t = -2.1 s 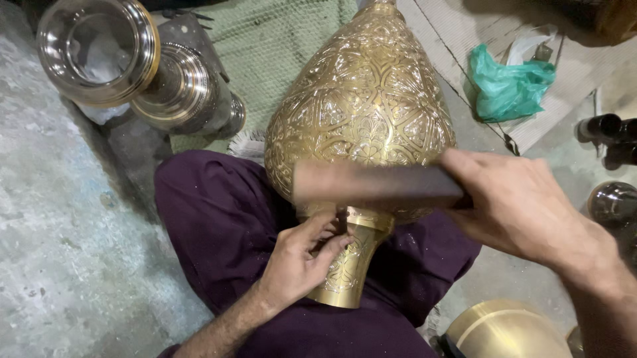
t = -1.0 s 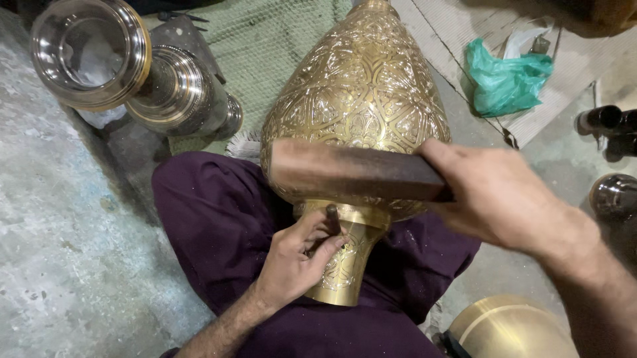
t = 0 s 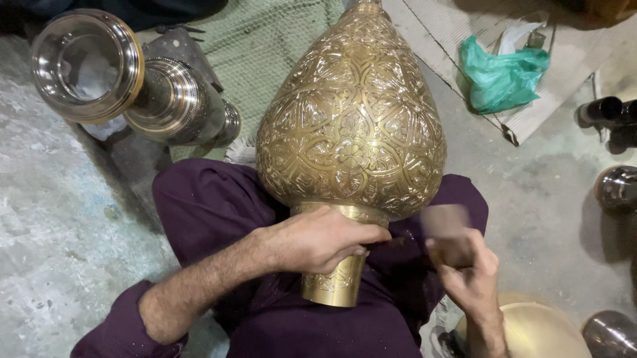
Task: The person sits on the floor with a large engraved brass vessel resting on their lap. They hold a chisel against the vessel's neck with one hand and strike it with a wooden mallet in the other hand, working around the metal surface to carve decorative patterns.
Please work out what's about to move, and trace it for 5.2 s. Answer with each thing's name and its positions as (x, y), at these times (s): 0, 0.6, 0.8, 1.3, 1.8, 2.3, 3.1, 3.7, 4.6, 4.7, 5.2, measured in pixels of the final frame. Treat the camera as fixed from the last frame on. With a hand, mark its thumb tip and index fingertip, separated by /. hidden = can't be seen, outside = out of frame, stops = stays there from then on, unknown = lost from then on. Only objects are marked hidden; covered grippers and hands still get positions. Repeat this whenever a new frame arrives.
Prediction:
wooden mallet: (448, 235) (431, 226) (482, 209) (452, 200) (450, 204) (446, 206) (466, 207) (365, 224) (410, 224) (404, 226) (435, 258)
small metal chisel: (383, 242) (374, 225) (304, 197) (228, 185) (160, 187) (196, 184) (324, 249) (328, 261) (351, 250) (357, 253) (377, 269)
left hand: (365, 255)/(387, 237) (358, 242)/(375, 218) (306, 213)/(308, 186) (242, 199)/(232, 180) (182, 196)/(168, 193) (217, 195)/(206, 185) (327, 267)/(329, 243) (335, 275)/(332, 260) (348, 272)/(355, 236) (350, 272)/(360, 242) (358, 286)/(382, 264)
right hand: (434, 248)/(449, 234) (444, 252)/(447, 228) (434, 234)/(445, 224) (428, 206)/(429, 213) (421, 210)/(422, 214) (414, 210)/(419, 212) (428, 222)/(434, 220) (444, 234)/(422, 195) (434, 253)/(434, 224) (431, 255)/(435, 230) (435, 281)/(437, 257)

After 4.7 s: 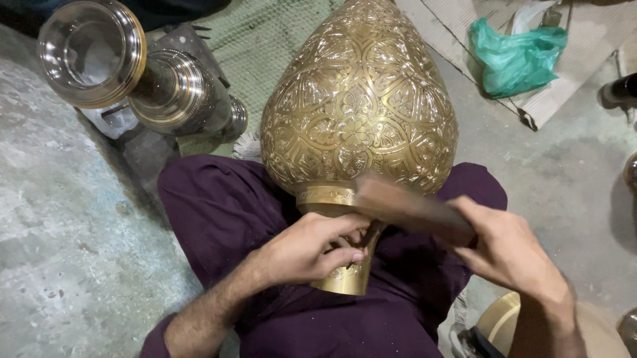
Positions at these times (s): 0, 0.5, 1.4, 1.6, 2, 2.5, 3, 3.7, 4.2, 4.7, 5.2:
wooden mallet: (416, 211) (451, 245) (479, 248) (489, 242) (432, 197) (453, 188) (437, 227) (447, 220) (422, 176) (379, 189) (379, 179)
small metal chisel: (366, 237) (388, 253) (391, 258) (386, 253) (356, 227) (365, 230) (375, 241) (379, 243) (343, 229) (325, 244) (323, 237)
left hand: (359, 257)/(369, 226) (368, 271)/(393, 248) (367, 276)/(392, 254) (362, 271)/(386, 246) (348, 252)/(357, 219) (354, 252)/(366, 220) (360, 262)/(376, 240) (358, 263)/(379, 235) (339, 252)/(341, 228) (336, 257)/(322, 239) (335, 259)/(323, 238)
right hand: (446, 240)/(449, 214) (451, 269)/(453, 244) (457, 270)/(466, 255) (459, 263)/(463, 250) (437, 234)/(445, 201) (448, 229)/(452, 210) (451, 245)/(451, 226) (455, 240)/(451, 209) (458, 211)/(454, 178) (437, 183)/(420, 150) (437, 190)/(423, 154)

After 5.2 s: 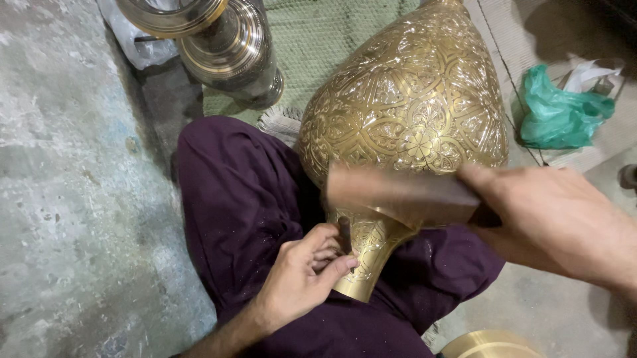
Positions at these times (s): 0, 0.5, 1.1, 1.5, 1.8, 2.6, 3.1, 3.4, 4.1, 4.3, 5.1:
wooden mallet: (418, 196) (452, 192) (426, 196) (421, 210) (445, 185) (504, 287) (456, 277) (473, 258) (431, 203) (429, 213) (460, 283)
small metal chisel: (345, 237) (365, 234) (353, 237) (350, 245) (365, 237) (413, 276) (408, 275) (396, 245) (358, 232) (358, 234) (398, 277)
left hand: (353, 262)/(345, 238) (362, 258)/(362, 221) (358, 259)/(350, 236) (358, 263)/(349, 238) (364, 264)/(364, 231) (383, 286)/(412, 272) (382, 285)/(414, 272) (378, 267)/(404, 246) (353, 254)/(359, 220) (352, 253)/(360, 221) (368, 282)/(402, 271)
right hand: (476, 225)/(472, 185) (490, 226)/(500, 195) (489, 221)/(488, 186) (484, 223)/(467, 177) (495, 232)/(494, 196) (455, 279)/(467, 269) (453, 282)/(467, 267) (453, 279)/(463, 258) (471, 234)/(474, 205) (474, 238)/(478, 210) (474, 283)/(479, 263)

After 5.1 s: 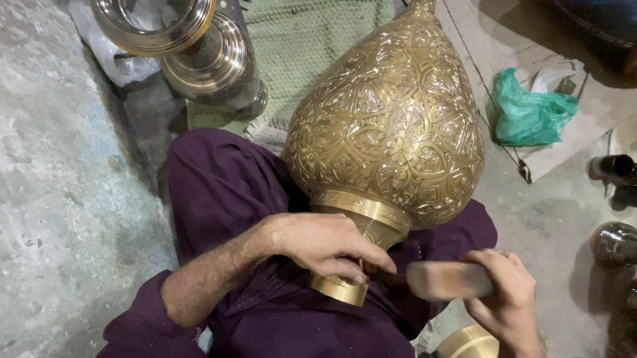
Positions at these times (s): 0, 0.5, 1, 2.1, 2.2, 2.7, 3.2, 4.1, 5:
wooden mallet: (450, 280) (479, 249) (475, 238) (489, 268) (456, 249) (419, 211) (454, 208) (464, 227) (423, 214)
small metal chisel: (390, 278) (392, 267) (388, 259) (387, 264) (380, 256) (349, 240) (379, 248) (400, 252) (351, 253)
left hand: (362, 285)/(394, 272) (363, 276)/(393, 263) (364, 275)/(388, 255) (360, 277)/(388, 258) (357, 272)/(384, 249) (342, 257)/(349, 235) (368, 267)/(380, 237) (380, 271)/(396, 246) (358, 271)/(351, 253)
right hand: (463, 279)/(466, 259) (455, 271)/(461, 245) (482, 262)/(488, 233) (453, 260)/(464, 251) (463, 265)/(473, 245) (473, 239)/(466, 203) (460, 245)/(463, 218) (453, 265)/(455, 239) (489, 226)/(469, 196)

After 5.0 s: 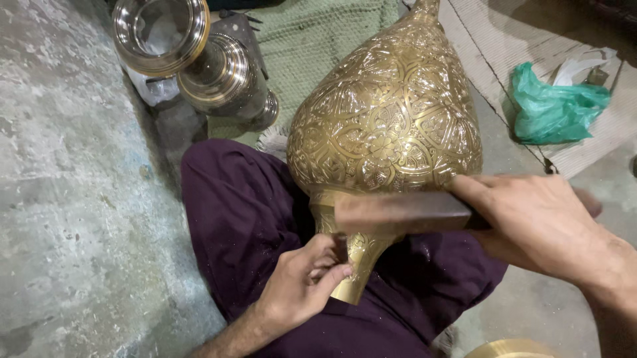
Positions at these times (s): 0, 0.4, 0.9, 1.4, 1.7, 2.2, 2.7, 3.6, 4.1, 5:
wooden mallet: (418, 213) (391, 213) (407, 218) (462, 231) (463, 250) (472, 246) (504, 243) (498, 216) (488, 217) (476, 227)
small metal chisel: (341, 251) (335, 252) (338, 257) (387, 253) (398, 258) (398, 260) (283, 183) (196, 149) (215, 147) (254, 125)
left hand: (348, 268)/(342, 250) (344, 269)/(334, 243) (354, 267)/(345, 262) (372, 273)/(388, 248) (375, 277)/(399, 251) (372, 279)/(396, 255) (295, 198)/(296, 173) (211, 155)/(198, 153) (233, 155)/(220, 147) (270, 135)/(265, 119)
right hand: (486, 223)/(464, 193) (459, 217)/(443, 184) (460, 228)/(446, 192) (464, 270)/(459, 240) (444, 262)/(458, 248) (437, 262)/(451, 239) (469, 230)/(472, 228) (457, 207)/(463, 208) (449, 213)/(453, 215) (449, 211)/(454, 216)

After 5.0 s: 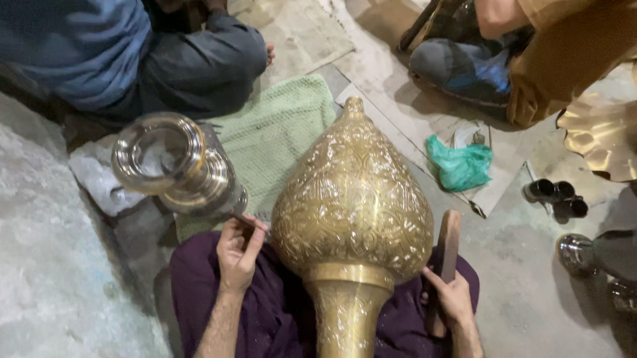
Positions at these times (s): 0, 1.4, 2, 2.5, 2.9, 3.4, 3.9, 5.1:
wooden mallet: (444, 268) (446, 270) (437, 275) (425, 262) (410, 269) (409, 293) (415, 303) (461, 341)
small metal chisel: (246, 220) (315, 288) (379, 311) (386, 311) (388, 314) (388, 318) (397, 320) (410, 343)
left hand: (262, 226)/(255, 213) (324, 306)/(324, 287) (381, 335)/(379, 303) (384, 334)/(385, 299) (383, 337)/(385, 303) (384, 338)/(380, 319) (388, 342)/(394, 314) outside/(407, 339)
right hand: (420, 260)/(424, 263) (427, 267)/(423, 259) (421, 308)/(421, 283) (422, 295)/(424, 270) (417, 298)/(420, 272) (429, 313)/(423, 287) (421, 324)/(423, 306) (420, 351)/(431, 341)

